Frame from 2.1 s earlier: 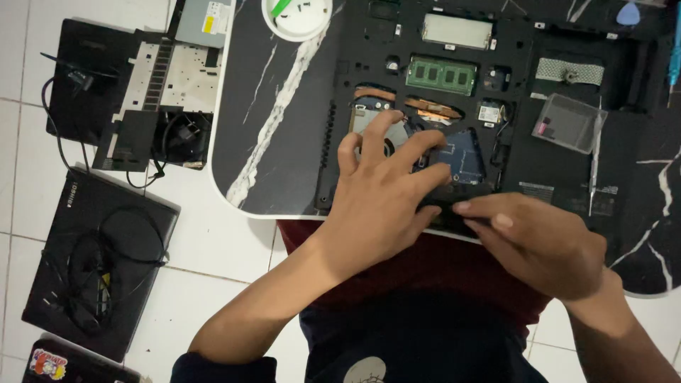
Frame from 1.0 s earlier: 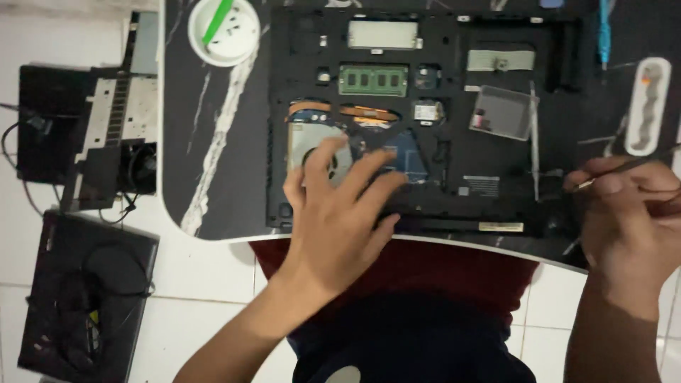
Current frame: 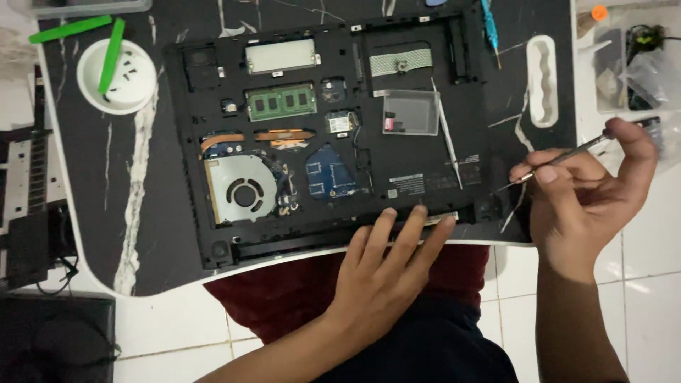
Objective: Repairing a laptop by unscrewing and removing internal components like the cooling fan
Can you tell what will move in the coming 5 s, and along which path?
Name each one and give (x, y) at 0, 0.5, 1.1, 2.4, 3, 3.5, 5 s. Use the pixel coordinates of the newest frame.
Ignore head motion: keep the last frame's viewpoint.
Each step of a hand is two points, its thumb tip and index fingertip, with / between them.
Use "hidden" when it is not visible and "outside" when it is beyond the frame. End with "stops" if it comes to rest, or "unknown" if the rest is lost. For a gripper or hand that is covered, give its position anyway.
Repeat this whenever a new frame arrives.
dark precision screwdriver: (559, 160) (553, 175) (585, 165) (515, 172) (568, 75) outside (502, 5)
left hand: (428, 246)/(449, 221) (431, 241)/(453, 213) (340, 256)/(307, 243) (338, 268)/(310, 234) (217, 164)/(204, 146) (325, 123)/(299, 69) (174, 74)/(186, 67)
right hand: (541, 161)/(608, 129) (529, 181)/(598, 157) (573, 169)/(641, 139) (536, 165)/(528, 159) (584, 76)/(571, 72) outside outside/(520, 7)

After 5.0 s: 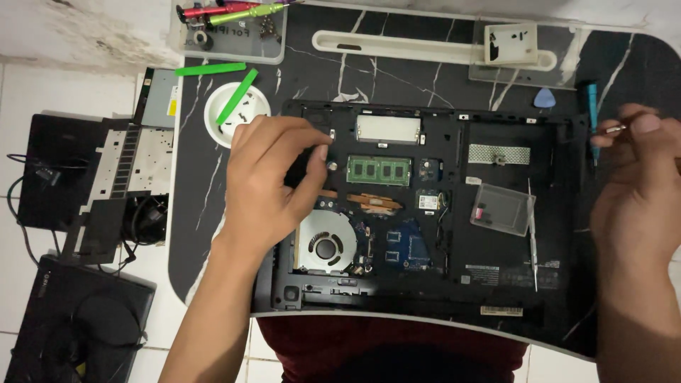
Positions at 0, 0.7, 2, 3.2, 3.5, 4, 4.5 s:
dark precision screwdriver: (621, 128) (612, 128) (494, 229) (497, 243) (492, 250) (483, 251) (474, 251)
left hand: (316, 149)/(327, 144) (322, 144)/(331, 142) (322, 325)/(309, 227) (281, 233)/(290, 217) (306, 238)/(300, 216) (306, 233)/(305, 193) (302, 229)/(312, 190)
right hand: (645, 122)/(641, 135) (639, 120)/(635, 131) (489, 233)/(482, 222) (493, 247)/(484, 237) (480, 250)/(469, 241) (470, 257)/(457, 244) (464, 247)/(453, 249)

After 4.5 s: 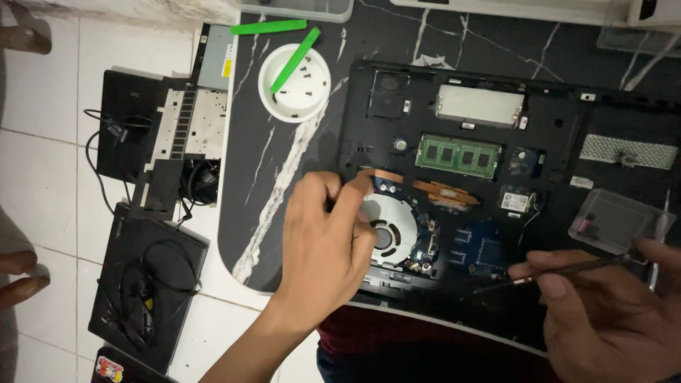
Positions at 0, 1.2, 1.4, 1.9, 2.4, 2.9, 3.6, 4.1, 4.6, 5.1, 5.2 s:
dark precision screwdriver: (564, 271) (561, 270) (560, 270) (559, 292) outside outside outside outside outside outside outside
small metal magnet with screws: (628, 159) (628, 159) (628, 159) (628, 159) (628, 159) (628, 159) (628, 159) (628, 159) (628, 159) outside outside
small clear plastic box: (617, 223) (617, 223) (617, 223) (617, 223) (617, 223) (630, 229) (641, 221) outside stops
left hand: (355, 220)/(371, 178) (356, 224)/(371, 190) (359, 223)/(369, 195) (453, 311)/(444, 269) (564, 289)/(563, 281) (594, 238)/(623, 214) (589, 252)/(646, 187) (397, 161)/(382, 124) (423, 124)/(415, 91) outside/(671, 103) outside
right hand: (551, 265)/(533, 263) (551, 263)/(531, 266) (553, 262)/(534, 256) (562, 285)/(552, 283) outside outside outside outside outside/(677, 147) outside outside

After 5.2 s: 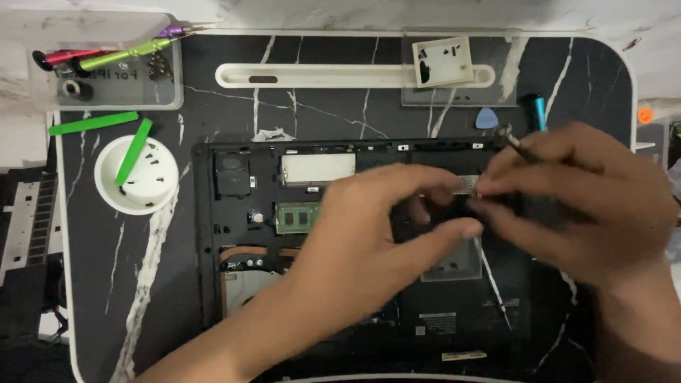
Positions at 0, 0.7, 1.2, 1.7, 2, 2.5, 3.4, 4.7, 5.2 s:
dark precision screwdriver: (524, 151) (612, 199) (610, 190) (614, 190) (616, 195) (524, 172) (570, 123) (317, 357) (310, 372)
small metal magnet with screws: (476, 195) (504, 253) (503, 253) (500, 252) (491, 238) (476, 215) hidden hidden hidden
left hand: (475, 227)/(463, 189) (501, 255)/(493, 236) (490, 250)/(488, 227) (490, 247)/(487, 232) (482, 244)/(483, 215) (473, 223)/(466, 198) (427, 188)/(447, 185) outside outside
right hand: (475, 197)/(488, 180) (512, 287)/(546, 236) (511, 264)/(552, 227) (505, 265)/(550, 226) (500, 274)/(535, 221) (486, 219)/(494, 205) (552, 172)/(550, 168) (321, 379)/(285, 365) (294, 374)/(292, 365)

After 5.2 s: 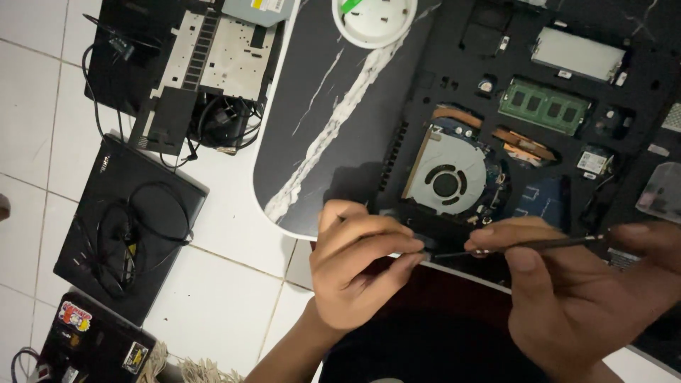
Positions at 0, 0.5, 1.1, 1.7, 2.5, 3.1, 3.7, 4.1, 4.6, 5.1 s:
dark precision screwdriver: (527, 246) (505, 259) (508, 266) (594, 259) (574, 216) (548, 211) (544, 190) (548, 184) (596, 145) (530, 107)
left hand: (419, 247)/(417, 244) (421, 250)/(420, 244) (418, 250)/(416, 246) (366, 168)/(361, 161) (417, 146)/(422, 133) (428, 141)/(422, 79) (446, 137)/(419, 69) (445, 141)/(420, 72) (443, 142)/(425, 74) (440, 139)/(410, 73)
right hand: (515, 240)/(490, 239) (493, 250)/(575, 247) (503, 256)/(460, 244) (593, 248)/(548, 264) (570, 216)/(540, 224) (534, 217)/(526, 222) (530, 205)/(559, 159) (533, 195)/(528, 190) (561, 150)/(551, 143) (514, 121)/(576, 78)

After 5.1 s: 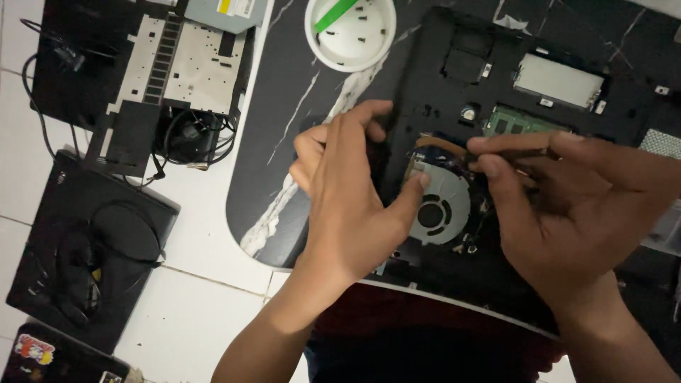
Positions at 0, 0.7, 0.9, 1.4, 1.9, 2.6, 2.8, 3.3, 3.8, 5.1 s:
dark precision screwdriver: (511, 155) (488, 167) (475, 165) (470, 159) (458, 171) (455, 170) (456, 173) (450, 168) (459, 169) (547, 242)
left hand: (420, 178)/(387, 108) (411, 179)/(383, 112) (410, 180)/(382, 111) (410, 181)/(377, 112) (407, 182)/(377, 113) (405, 183)/(375, 114) (403, 184)/(374, 115) (407, 184)/(374, 116) (406, 182)/(373, 113) (447, 214)/(432, 164)
right hand: (495, 163)/(559, 136) (468, 165)/(477, 169) (457, 170)/(478, 147) (443, 165)/(461, 157) (443, 169)/(465, 160) (450, 180)/(452, 158) (451, 179)/(461, 165) (454, 194)/(458, 158) (456, 176)/(479, 162) (542, 228)/(595, 191)

